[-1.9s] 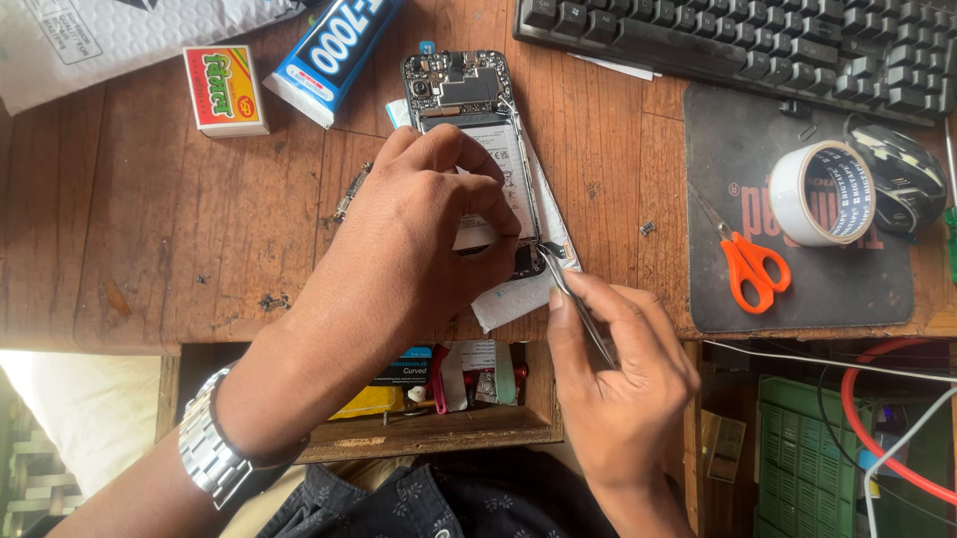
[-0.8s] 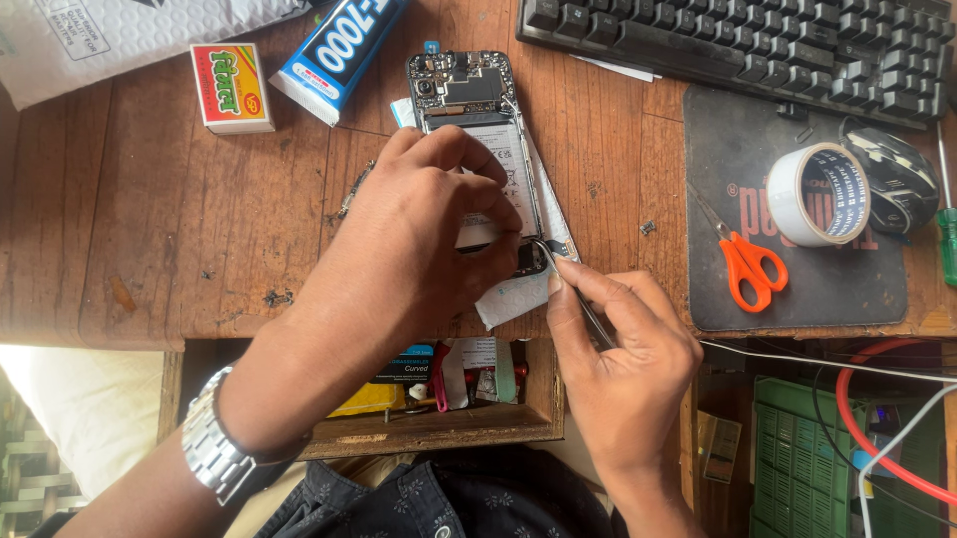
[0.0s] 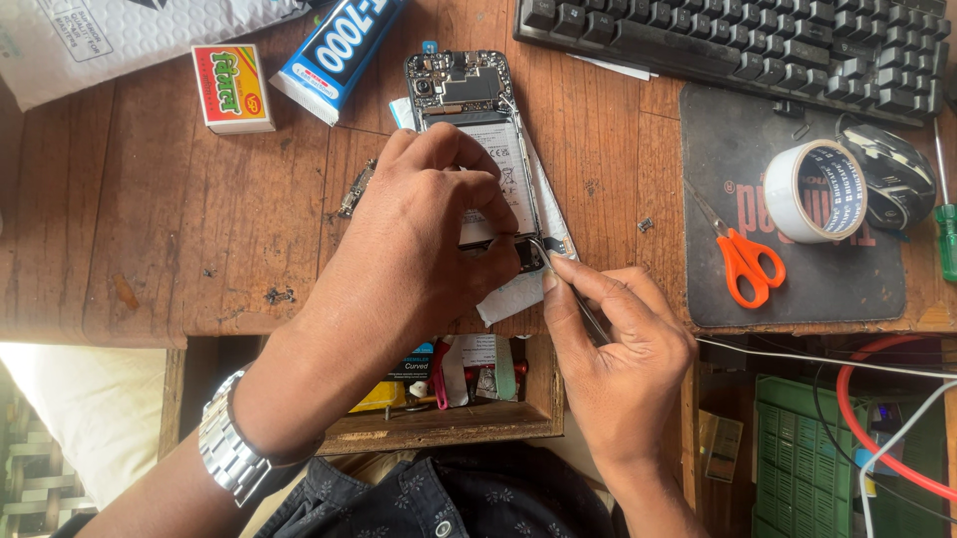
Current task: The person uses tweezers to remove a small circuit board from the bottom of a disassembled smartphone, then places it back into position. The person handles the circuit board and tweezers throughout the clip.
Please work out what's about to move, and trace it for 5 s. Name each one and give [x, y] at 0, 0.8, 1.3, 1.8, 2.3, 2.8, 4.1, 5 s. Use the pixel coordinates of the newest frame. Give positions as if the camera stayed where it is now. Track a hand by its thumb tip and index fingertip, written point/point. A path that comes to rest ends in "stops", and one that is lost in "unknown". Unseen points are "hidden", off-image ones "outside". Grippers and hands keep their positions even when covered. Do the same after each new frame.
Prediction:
left hand: [507, 264]/[506, 232] [495, 261]/[503, 233] [482, 265]/[489, 240] [504, 277]/[492, 246] [508, 275]/[499, 251] [505, 274]/[493, 250] [509, 257]/[488, 237] [503, 257]/[485, 239]

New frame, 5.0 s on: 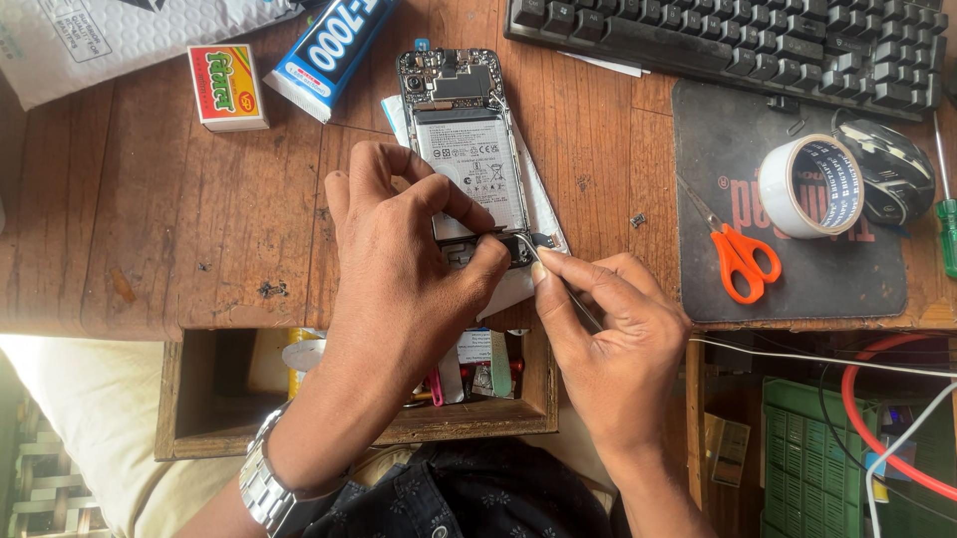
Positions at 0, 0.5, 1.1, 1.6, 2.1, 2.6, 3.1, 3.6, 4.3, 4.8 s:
curved metal tweezers: [567, 291] [569, 298] [569, 295] [574, 288] [628, 274] [684, 259] [642, 227] [626, 211] [622, 210] [630, 208]
right hand: [541, 275]/[547, 248] [544, 279]/[546, 250] [546, 277]/[552, 253] [555, 276]/[559, 246] [628, 259]/[640, 214] [728, 390]/[643, 197] [583, 236]/[613, 211] [560, 231]/[587, 210] [552, 233]/[579, 210] [564, 223]/[585, 212]

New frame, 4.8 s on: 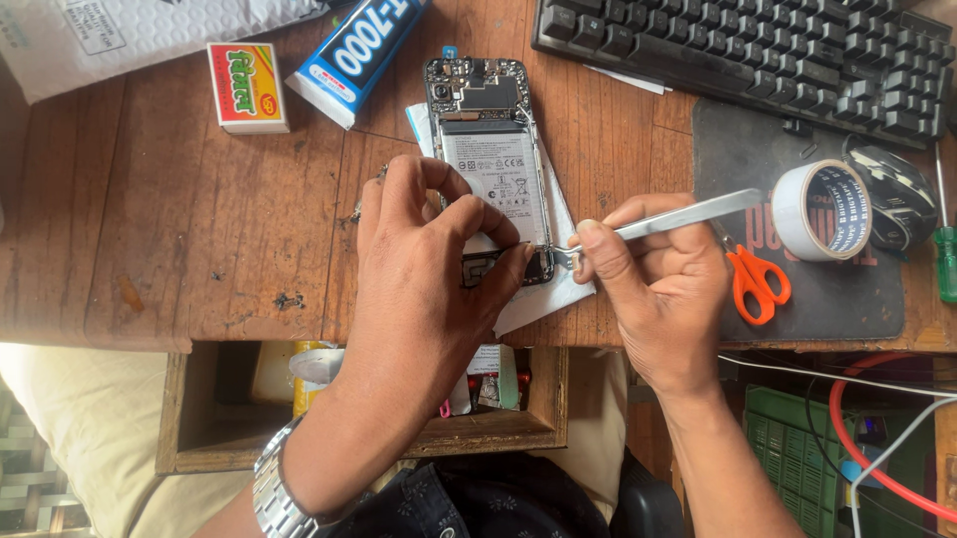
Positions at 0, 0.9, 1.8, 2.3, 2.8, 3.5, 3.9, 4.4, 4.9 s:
curved metal tweezers: [659, 223] [640, 219] [634, 206] [634, 213] [628, 218] stops
right hand: [592, 235]/[613, 224] [572, 241]/[591, 222] [570, 232]/[590, 217] [566, 240]/[586, 216] [563, 243]/[579, 220] [556, 244]/[574, 223] stops

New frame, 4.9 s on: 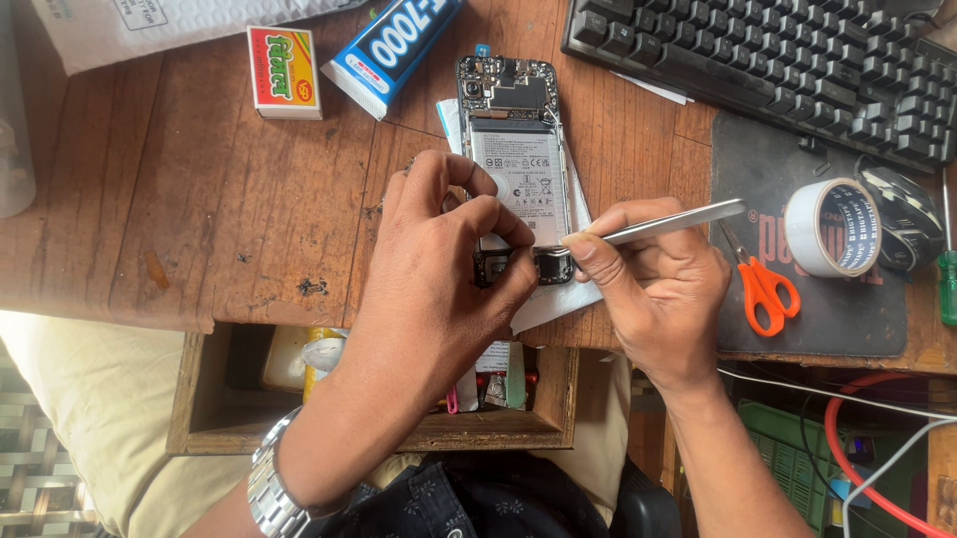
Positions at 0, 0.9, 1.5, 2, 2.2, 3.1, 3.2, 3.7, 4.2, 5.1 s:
curved metal tweezers: [648, 229] [649, 230] [644, 224] [643, 221] [643, 219] [643, 215] [644, 216] [689, 261] [672, 294] [711, 311]
left hand: [532, 270]/[517, 246] [531, 269]/[516, 252] [526, 267]/[520, 243] [524, 292]/[508, 246] [529, 296]/[518, 241] [529, 282]/[530, 250] [531, 285]/[530, 249] [533, 279]/[522, 242] [540, 254]/[534, 238] [534, 226]/[528, 206]
right hand: [580, 244]/[595, 227] [580, 243]/[596, 226] [578, 241]/[589, 227] [578, 238]/[592, 224] [577, 236]/[594, 221] [579, 236]/[591, 222] [579, 237]/[592, 221] [611, 263]/[639, 247] [604, 287]/[633, 264] [664, 307]/[674, 287]

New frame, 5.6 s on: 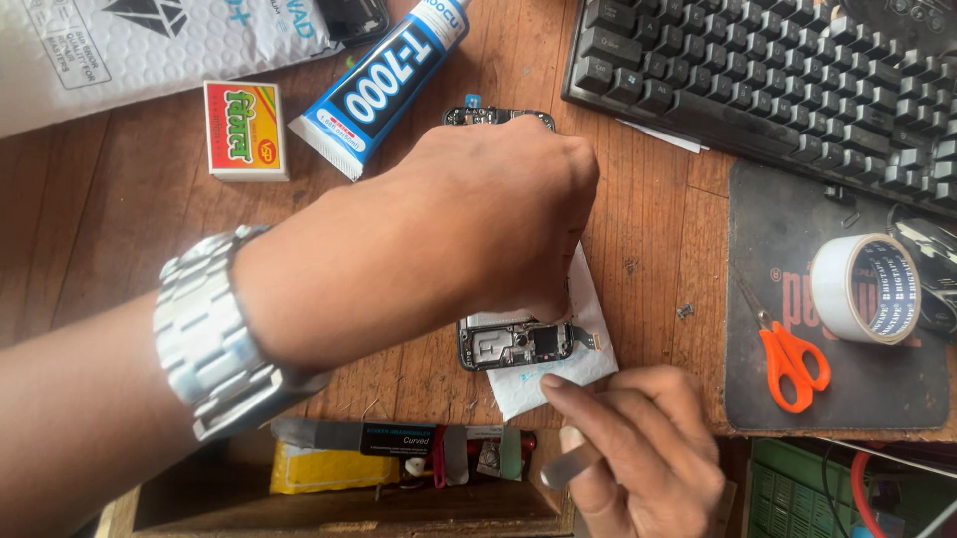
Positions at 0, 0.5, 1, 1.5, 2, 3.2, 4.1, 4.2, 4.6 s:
curved metal tweezers: [574, 460] [745, 424] [716, 374] [663, 356] [643, 372] [647, 376] [656, 362] [657, 359] [652, 349]
left hand: [541, 305]/[540, 255] [531, 299]/[539, 257] [535, 301]/[544, 254] [531, 303]/[539, 259] [532, 298]/[538, 255] [531, 300]/[543, 262] [492, 397]/[477, 362] [506, 432]/[509, 364] [509, 450]/[524, 357]
right hand: [571, 432]/[569, 383] [688, 380]/[687, 354] [661, 363]/[693, 340] [606, 347]/[632, 322] [586, 357]/[612, 332] [593, 356]/[615, 342] [595, 349]/[617, 335] [596, 350]/[615, 340] [596, 348]/[618, 332]

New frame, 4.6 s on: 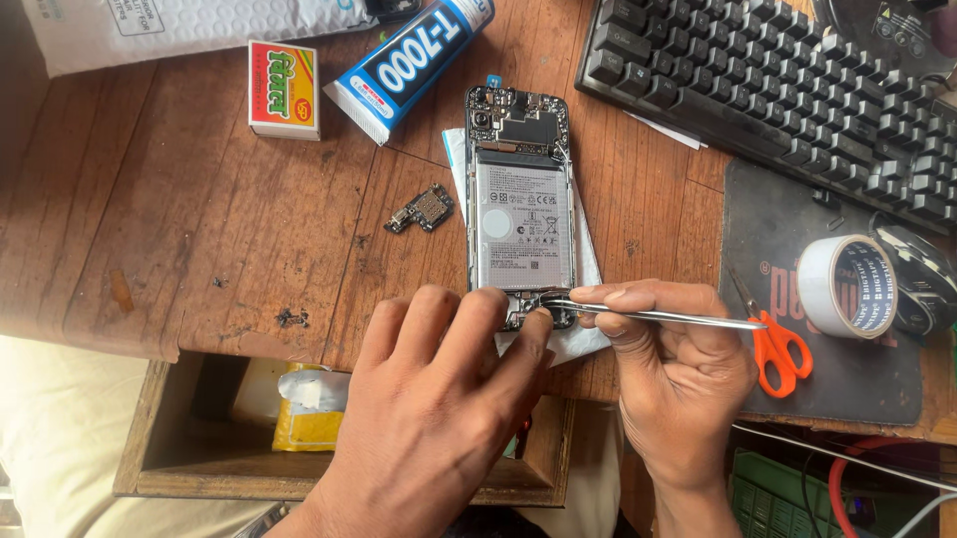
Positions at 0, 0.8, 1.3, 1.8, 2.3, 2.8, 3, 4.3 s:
curved metal tweezers: [652, 315] [663, 320] [660, 313] [656, 312] [654, 306] [657, 299] [655, 283] [644, 275]
left hand: [518, 397]/[539, 308] [521, 374]/[530, 315] [524, 376]/[540, 308] [542, 361]/[545, 305] [523, 388]/[548, 302] [521, 383]/[546, 297] stops
right hand: [602, 314]/[622, 299] [620, 310]/[645, 292] [609, 307]/[631, 287] [609, 304]/[631, 285] [605, 301]/[627, 282] [609, 304]/[628, 277] [603, 291]/[620, 267] [592, 289]/[601, 266]

